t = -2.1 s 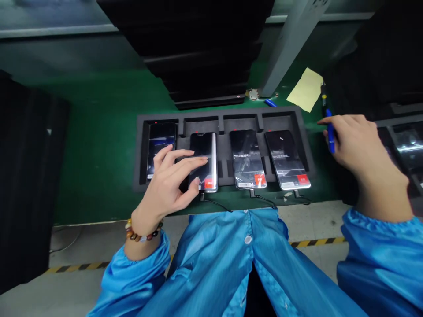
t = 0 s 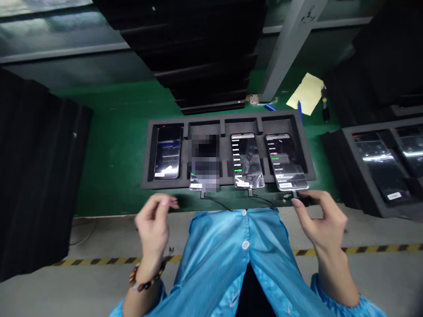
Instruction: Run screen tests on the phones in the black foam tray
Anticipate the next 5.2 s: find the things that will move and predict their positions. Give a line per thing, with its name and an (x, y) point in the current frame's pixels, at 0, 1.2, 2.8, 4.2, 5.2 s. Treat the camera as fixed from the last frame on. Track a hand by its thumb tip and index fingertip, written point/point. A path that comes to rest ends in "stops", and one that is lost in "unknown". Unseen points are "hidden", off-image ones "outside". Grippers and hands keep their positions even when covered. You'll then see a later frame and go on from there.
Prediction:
black foam tray: (225, 152) (225, 152) (225, 152) (232, 163) (227, 162)
bunch of black cables: (256, 198) (244, 210) outside (291, 101) (291, 101)
phone with dark screen: (168, 152) (168, 152) (168, 152) (157, 161) (165, 152)
phone with lit test screen: (286, 162) (286, 162) (286, 162) (304, 150) (282, 152)
left hand: (176, 195)/(182, 187) (228, 199)/(229, 213) (261, 242)/(267, 228) (131, 162)/(143, 161) (215, 246)/(231, 215)
right hand: (295, 200)/(303, 198) (245, 202)/(255, 214) outside (343, 146)/(326, 158) (321, 247)/(294, 219)

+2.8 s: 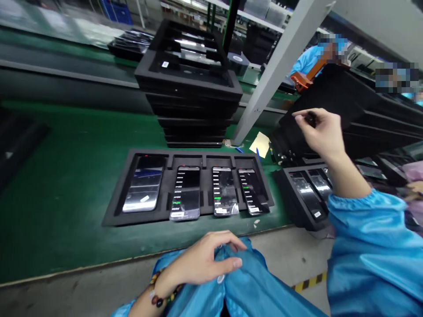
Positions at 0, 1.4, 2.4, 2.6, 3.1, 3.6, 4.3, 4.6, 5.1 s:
black foam tray: (202, 185) (212, 192) (208, 190) stops
bunch of black cables: (311, 120) (253, 148) stops
phone with dark screen: (144, 183) (137, 190) (148, 190) stops
phone with lit test screen: (253, 191) (265, 182) (251, 183) stops
left hand: (242, 265)/(245, 252) (103, 191)/(114, 190) (202, 274)/(217, 238) (176, 217)/(186, 200) (172, 213)/(180, 204) (170, 229)/(183, 217) (174, 198)/(183, 185) (175, 193)/(184, 183) (173, 181)/(183, 171)
right hand: (296, 116)/(295, 116) (285, 180)/(279, 188) (284, 256)/(264, 236) (270, 206)/(263, 194) (269, 210)/(261, 201) (247, 217)/(237, 205) (249, 179)/(241, 169) (243, 211)/(229, 204) (230, 179)/(220, 170)

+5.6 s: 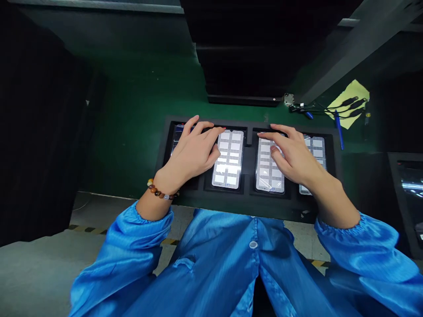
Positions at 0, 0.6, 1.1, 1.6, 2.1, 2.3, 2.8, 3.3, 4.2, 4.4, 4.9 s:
left hand: (215, 144)/(225, 132) (210, 173)/(222, 157) (207, 197)/(218, 188) (226, 202)/(241, 194) (222, 180)/(244, 167) (223, 169)/(244, 154) (230, 148)/(247, 133) (210, 146)/(223, 131) (217, 176)/(233, 160) (214, 193)/(232, 178) (204, 187)/(218, 174)
right hand: (274, 148)/(259, 136) (275, 185)/(259, 172) (278, 205)/(259, 196) (301, 210)/(284, 196) (296, 182)/(283, 167) (295, 170)/(283, 153) (292, 149)/(280, 133) (273, 148)/(260, 135) (282, 184)/(268, 169) (283, 199)/(269, 184) (276, 197)/(263, 181)

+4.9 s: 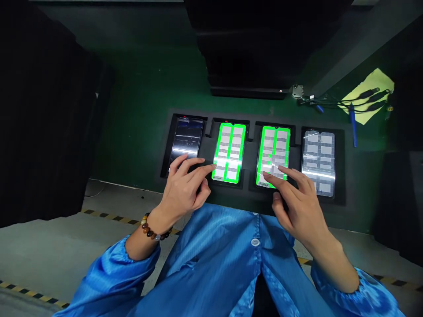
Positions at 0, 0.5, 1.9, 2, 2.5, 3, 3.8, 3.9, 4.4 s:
left hand: (203, 180)/(217, 168) (224, 183)/(240, 173) (206, 162)/(218, 154) (208, 164)/(220, 155) (223, 171)/(239, 158) (231, 171)/(246, 155) (216, 156)/(226, 141) (214, 151)/(223, 136) (221, 150)/(230, 133)
right hand: (276, 194)/(263, 177) (296, 195)/(284, 179) (286, 189)/(272, 172) (278, 181)/(266, 164) (300, 183)/(287, 168) (282, 176)/(271, 158) (292, 166)/(283, 150) (292, 160)/(285, 145) (283, 156)/(274, 141)

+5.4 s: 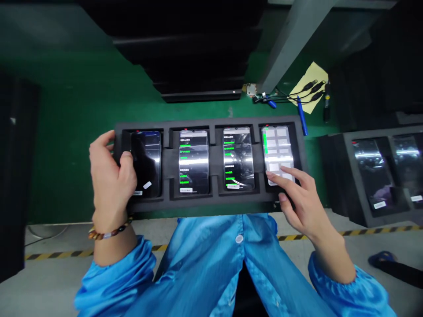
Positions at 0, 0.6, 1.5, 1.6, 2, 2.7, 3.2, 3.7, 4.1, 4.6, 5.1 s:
right hand: (281, 195)/(268, 177) (304, 195)/(295, 177) (272, 144)/(260, 131) (274, 143)/(263, 131) (276, 148)/(263, 136) (290, 181)/(279, 162) (286, 196)/(275, 176) (283, 184)/(271, 164) (286, 176)/(275, 158) (282, 168)/(270, 151) (277, 157)/(265, 142)

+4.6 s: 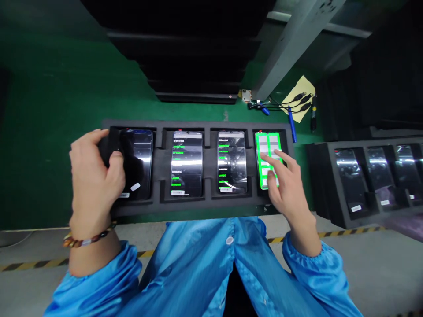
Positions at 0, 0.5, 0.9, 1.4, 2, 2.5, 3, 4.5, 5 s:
small black foam block: (111, 144) (112, 144) (111, 145) (114, 146) (115, 147) (116, 151) (116, 152) hidden hidden
left hand: (121, 156)/(107, 130) (122, 155)/(108, 130) (121, 155)/(108, 130) (124, 156)/(112, 132) (128, 158)/(116, 131) (129, 156)/(116, 133) (129, 155)/(120, 134) (221, 184)/(232, 165) (218, 176)/(227, 158)
right hand: (273, 173)/(262, 156) (270, 162)/(258, 147) (298, 151)/(292, 140) (298, 150)/(295, 148) (278, 149)/(286, 146) (279, 148)/(277, 148) unknown

